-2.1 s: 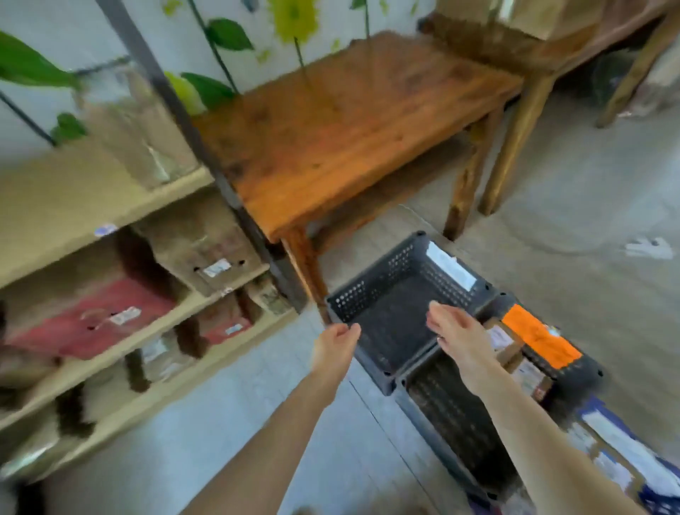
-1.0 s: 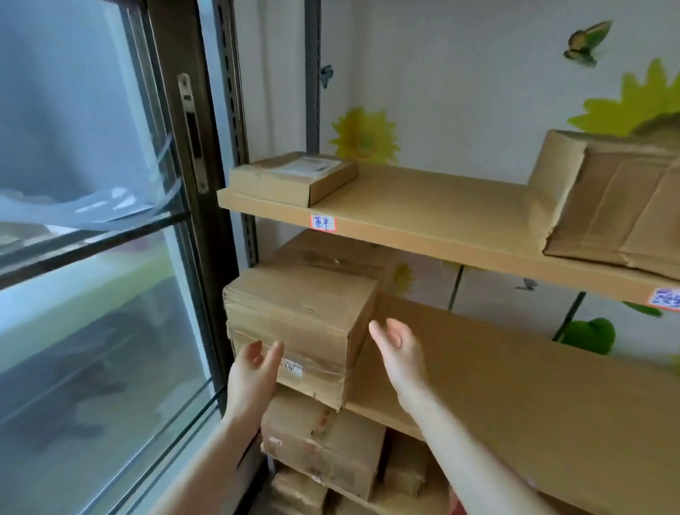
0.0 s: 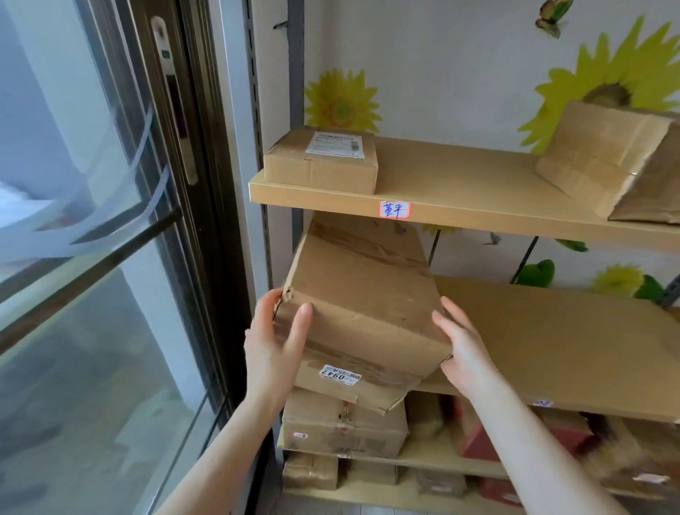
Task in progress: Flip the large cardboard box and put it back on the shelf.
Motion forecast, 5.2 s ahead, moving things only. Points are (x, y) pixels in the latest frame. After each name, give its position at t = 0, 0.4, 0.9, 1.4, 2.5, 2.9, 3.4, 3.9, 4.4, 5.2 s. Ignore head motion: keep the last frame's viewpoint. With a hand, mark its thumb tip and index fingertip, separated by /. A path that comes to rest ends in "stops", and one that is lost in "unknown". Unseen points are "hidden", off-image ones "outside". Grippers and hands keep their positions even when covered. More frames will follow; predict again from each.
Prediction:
large brown cardboard box labeled 0947: (361, 313) (363, 311) (411, 324) (367, 320) (354, 292) (355, 280) (345, 308) stops
brown carton with black Chinese print and red-patterned tape: (343, 425) (343, 425) (343, 425) (343, 425) (343, 425) (343, 425) (343, 425) (346, 413) (321, 437) (320, 448)
left hand: (309, 306)/(291, 288) (423, 327)/(418, 298) (390, 333)/(374, 292) (436, 347)/(435, 313) (290, 309)/(281, 317) (284, 302)/(276, 313) (293, 424)/(290, 430) (299, 418)/(289, 429) (298, 455)/(294, 444) (294, 474)/(275, 479)
right hand: (433, 317)/(435, 296) (456, 365)/(446, 357) (484, 315)/(475, 302) (486, 369)/(461, 356) (407, 313)/(399, 321) (400, 309)/(394, 315) (412, 449)/(406, 454) (397, 426)/(411, 423) (383, 501)/(378, 504) (351, 467)/(336, 462)

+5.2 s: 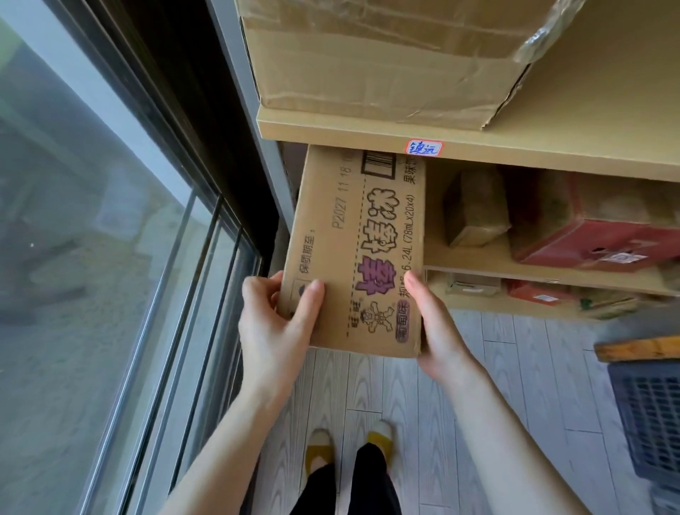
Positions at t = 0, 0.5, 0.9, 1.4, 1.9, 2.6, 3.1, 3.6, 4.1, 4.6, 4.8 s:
brown carton with black Chinese print and red-patterned tape: (356, 250) (388, 250) (384, 265) (385, 281) (393, 283) (391, 329) (649, 489) outside outside outside outside
left hand: (317, 282)/(289, 288) (347, 287)/(351, 263) unknown
right hand: (404, 273)/(377, 267) (467, 267)/(439, 263) (474, 300)/(438, 294) (497, 341)/(460, 335) (497, 345)/(495, 325) (514, 395)/(479, 396) outside outside outside outside outside

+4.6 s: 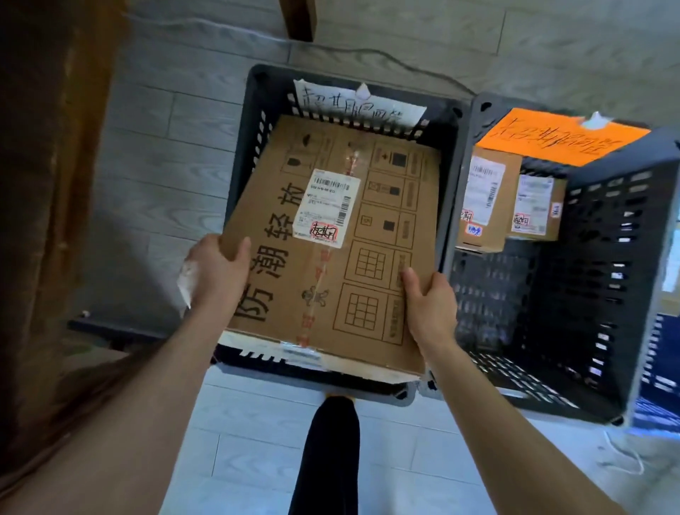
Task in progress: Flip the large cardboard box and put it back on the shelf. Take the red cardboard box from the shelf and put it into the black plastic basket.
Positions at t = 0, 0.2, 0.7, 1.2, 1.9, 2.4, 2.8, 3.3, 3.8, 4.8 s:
brown carton with black Chinese print and red-patterned tape: (335, 244) (335, 232) (341, 244) (338, 229) stops
left hand: (240, 234)/(227, 243) (253, 227)/(238, 230) (280, 264)/(278, 268) (242, 457)/(223, 420) outside outside outside outside outside unknown
right hand: (409, 263)/(417, 275) (406, 256)/(420, 249) (371, 278)/(376, 265) (323, 457)/(340, 411) outside outside outside outside outside outside

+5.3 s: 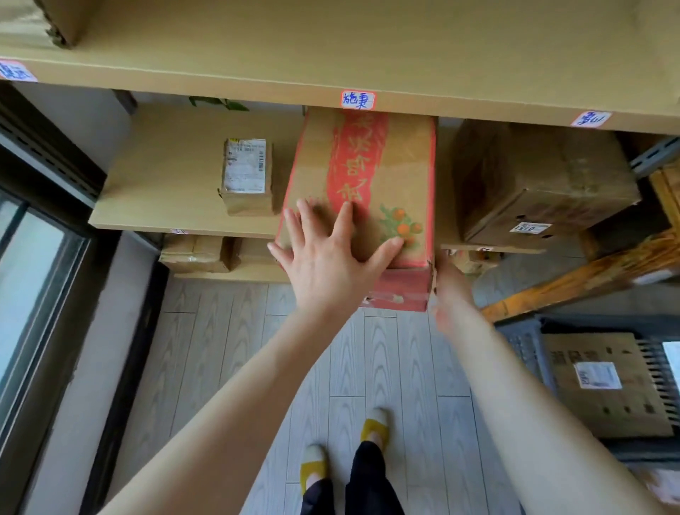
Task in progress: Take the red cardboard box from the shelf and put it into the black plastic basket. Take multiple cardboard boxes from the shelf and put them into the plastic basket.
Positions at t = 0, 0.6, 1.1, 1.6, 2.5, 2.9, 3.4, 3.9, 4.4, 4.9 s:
large brown box with pinkish-red side: (361, 207) (360, 214) (374, 217) (358, 245) (632, 422) outside (671, 387) (658, 385) stops
left hand: (393, 239)/(346, 201) (348, 202)/(336, 226) (333, 233)/(299, 230) (285, 243)/(255, 258) (589, 364)/(539, 360) outside/(658, 350) (623, 335)/(609, 325) (612, 336)/(599, 327) (651, 348)/(624, 343) (530, 291)/(513, 292)
right hand: (429, 243)/(410, 258) (441, 231)/(420, 239) (456, 248)/(443, 252) (445, 256)/(413, 269) outside/(648, 474) outside outside/(671, 434) (675, 431)/(656, 436) outside (588, 301)/(570, 302)

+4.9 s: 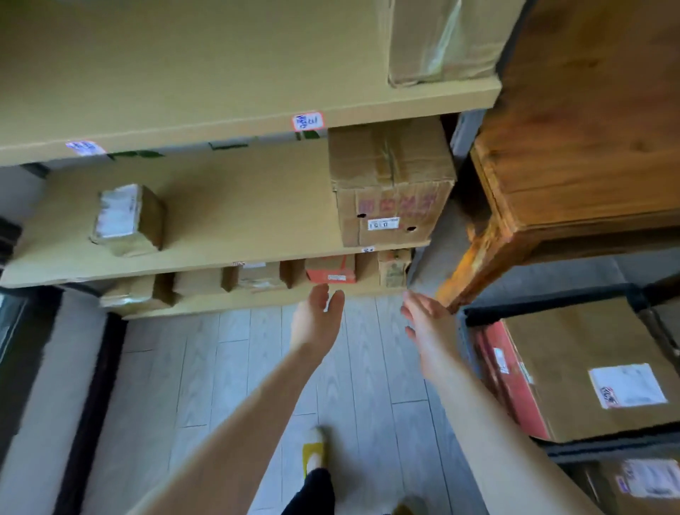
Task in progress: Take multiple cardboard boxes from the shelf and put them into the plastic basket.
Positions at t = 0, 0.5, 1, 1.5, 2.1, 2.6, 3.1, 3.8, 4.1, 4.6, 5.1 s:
brown box with purple print and holes: (390, 183) (390, 183) (365, 193) (296, 214) (308, 218) (307, 217) (335, 215) (374, 206) (387, 190) (398, 183) (425, 195)
left hand: (336, 290)/(333, 293) (331, 193)/(316, 195) (303, 199)/(306, 203) (223, 250)/(222, 256) (252, 253)/(222, 253) (237, 241)/(226, 222) (284, 247)/(250, 227) (301, 222)/(291, 215) (331, 175)/(326, 172) (340, 157)/(335, 156) (335, 284)/(340, 288)
right hand: (405, 291)/(405, 293) (431, 178)/(440, 198) (394, 188)/(397, 203) (337, 244)/(340, 257) (365, 264)/(361, 262) (370, 272)/(359, 281) (406, 281)/(385, 290) (397, 258)/(384, 271) (420, 211)/(400, 221) (430, 198)/(418, 214) (391, 276)/(386, 281)

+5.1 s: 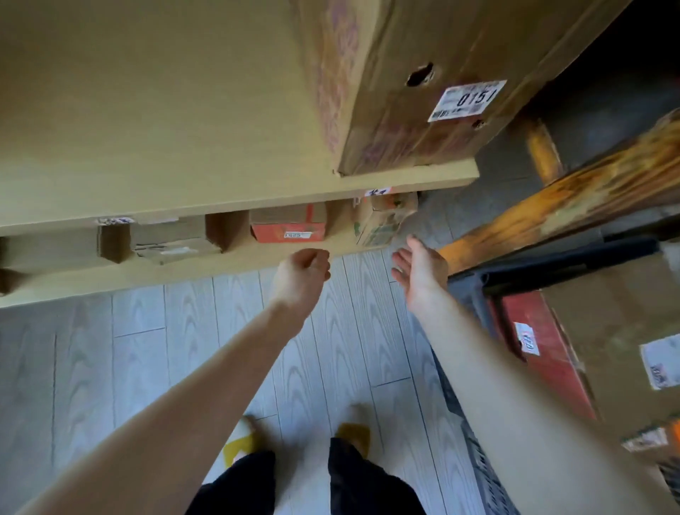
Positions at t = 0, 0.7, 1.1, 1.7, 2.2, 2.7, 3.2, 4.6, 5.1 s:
small brown box with green and red print: (382, 218) (381, 198) (372, 226) (359, 232) (349, 227) (345, 223) (335, 241) stops
small red and brown box labeled 6251: (288, 223) (288, 223) (288, 223) (288, 223) (288, 223) (288, 223) (288, 223) (255, 247) (267, 260)
left hand: (322, 256)/(334, 264) (353, 236)/(361, 216) (336, 243)/(333, 237) (328, 249)/(328, 250) (317, 238)/(313, 230) (315, 229)/(316, 227) (301, 237)/(300, 228) (205, 245)/(217, 245) (230, 252)/(239, 253)
right hand: (406, 238)/(400, 245) (362, 221)/(402, 212) (366, 251)/(377, 253) (378, 248)/(413, 240) (373, 234)/(381, 238) (365, 228)/(371, 229) (336, 256)/(338, 256) (293, 245)/(297, 230) (297, 253)/(285, 258)

